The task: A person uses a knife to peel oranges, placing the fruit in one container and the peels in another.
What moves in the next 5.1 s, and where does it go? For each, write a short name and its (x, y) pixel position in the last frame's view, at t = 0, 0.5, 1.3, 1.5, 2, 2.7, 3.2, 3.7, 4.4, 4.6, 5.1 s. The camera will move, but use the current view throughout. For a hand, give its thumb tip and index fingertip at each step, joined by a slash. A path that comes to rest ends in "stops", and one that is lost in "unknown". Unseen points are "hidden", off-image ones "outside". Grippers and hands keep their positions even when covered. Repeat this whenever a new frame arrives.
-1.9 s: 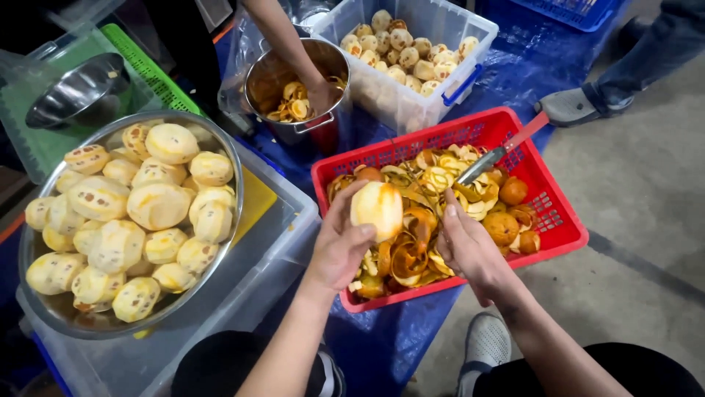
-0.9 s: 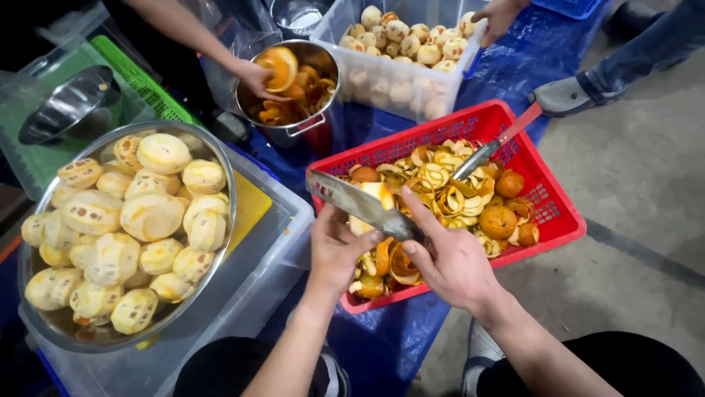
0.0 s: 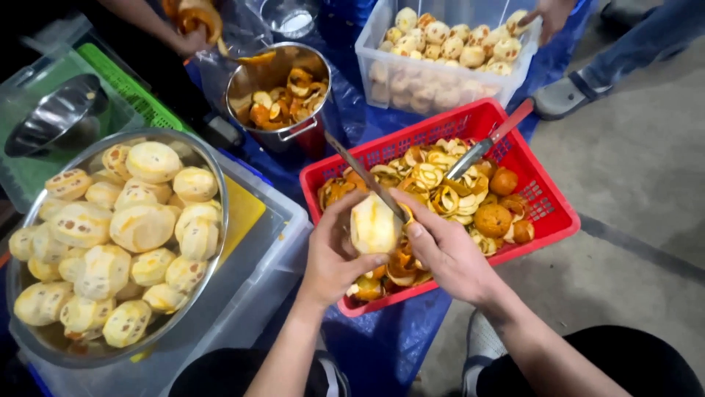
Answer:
knife with red handle: (391, 204) (380, 225) (377, 226) (373, 218) (380, 214) (376, 227) (375, 227) (373, 222) (387, 221) (391, 223) (395, 223)
pale peeled orange: (374, 225) (363, 218) (346, 213) (353, 216) (364, 232) (367, 234) (355, 221) (340, 215) (361, 222) (354, 217) (363, 219)
left hand: (390, 259)/(361, 191) (380, 236)/(355, 192) (369, 240)/(337, 193) (373, 248)/(339, 201) (379, 269)/(351, 208) (377, 248)/(367, 205) (377, 247)/(345, 201) (364, 238)/(327, 197) (383, 249)/(352, 206) (374, 243)/(343, 199) (384, 248)/(354, 203)
right hand: (417, 225)/(391, 194) (398, 247)/(391, 193) (395, 249)/(384, 198) (397, 243)/(386, 191) (399, 240)/(380, 196) (389, 254)/(382, 200) (393, 251)/(383, 197) (390, 247)/(383, 198) (395, 232)/(382, 200) (398, 234)/(384, 201) (398, 207)/(383, 235)

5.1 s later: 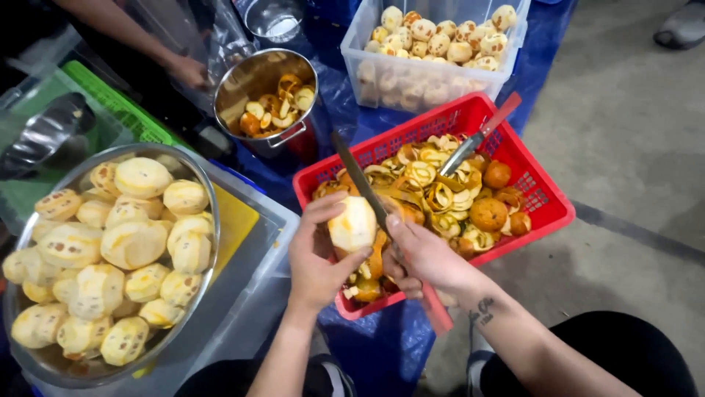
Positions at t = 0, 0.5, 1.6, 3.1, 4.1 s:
knife with red handle: (386, 224) (397, 205) (365, 238) (392, 247) (400, 210)
pale peeled orange: (351, 223) (308, 204) (341, 213) (346, 238) (381, 265)
left hand: (374, 251)/(342, 208) (319, 222)/(281, 189) (358, 230)/(326, 200) (363, 264)/(332, 211) (385, 300)/(375, 221)
right hand: (387, 208)/(374, 237) (408, 208)/(403, 191) (374, 258)/(368, 204) (402, 262)/(388, 212) (417, 226)/(396, 190)

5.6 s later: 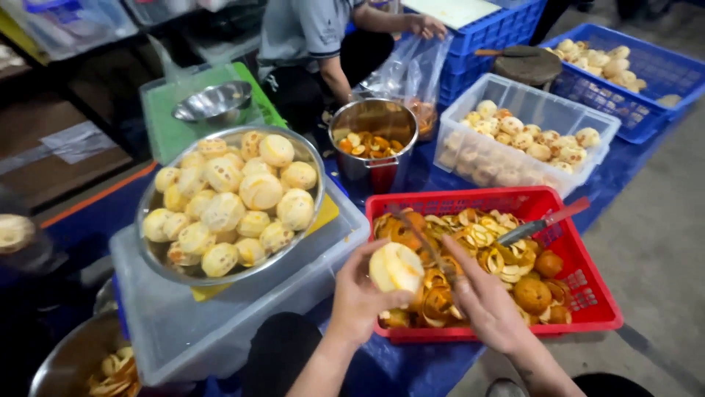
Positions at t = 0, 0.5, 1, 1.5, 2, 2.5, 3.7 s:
knife with red handle: (446, 268) (423, 294) (411, 286) (418, 275) (419, 270) (420, 266) (483, 249)
pale peeled orange: (395, 269) (398, 269) (394, 271) (393, 272) (393, 280) (390, 277) (374, 244)
left hand: (411, 298)/(386, 246) (415, 300)/(388, 247) (408, 294)/(389, 257) (406, 295)/(388, 248) (409, 302)/(386, 257) (405, 296)/(382, 256) (380, 242)/(365, 232)
right hand: (459, 279)/(446, 236) (424, 309)/(424, 255) (412, 299)/(423, 253) (425, 288)/(421, 249) (431, 285)/(414, 260) (433, 279)/(418, 254) (481, 238)/(481, 230)

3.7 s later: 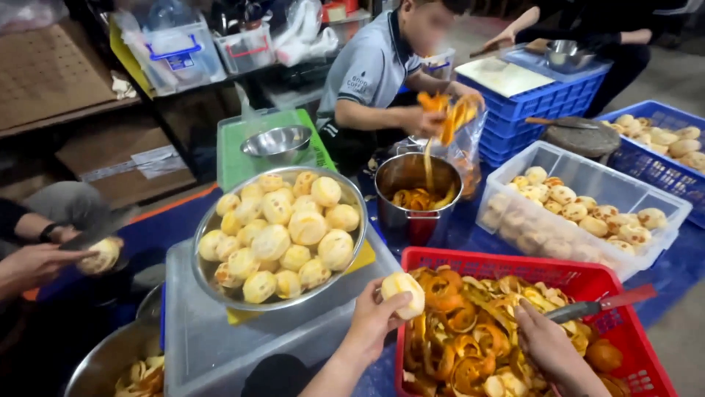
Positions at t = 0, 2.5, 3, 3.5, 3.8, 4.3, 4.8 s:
knife with red handle: (521, 320) hidden hidden (504, 310) (549, 312) (514, 314) (509, 299)
unpeeled orange: hidden outside outside (201, 370) (393, 256) (467, 295) (475, 330)
left hand: (409, 294)/(396, 282) outside outside (179, 366)/(186, 348) (373, 232)/(397, 236) (455, 268)/(466, 272) (473, 307)/(473, 305)

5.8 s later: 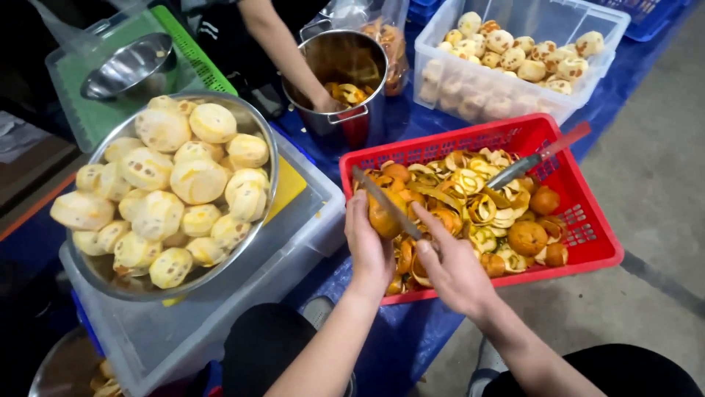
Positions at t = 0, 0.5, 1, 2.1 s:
knife with red handle: (410, 228) (402, 235) (398, 228) (436, 198)
left hand: (361, 190)/(369, 187) (364, 195)/(374, 198) (359, 202)/(364, 200) (365, 182)/(391, 189)
right hand: (423, 244)/(412, 205) (409, 248)/(405, 204) (403, 246)/(404, 197) (449, 217)/(440, 179)

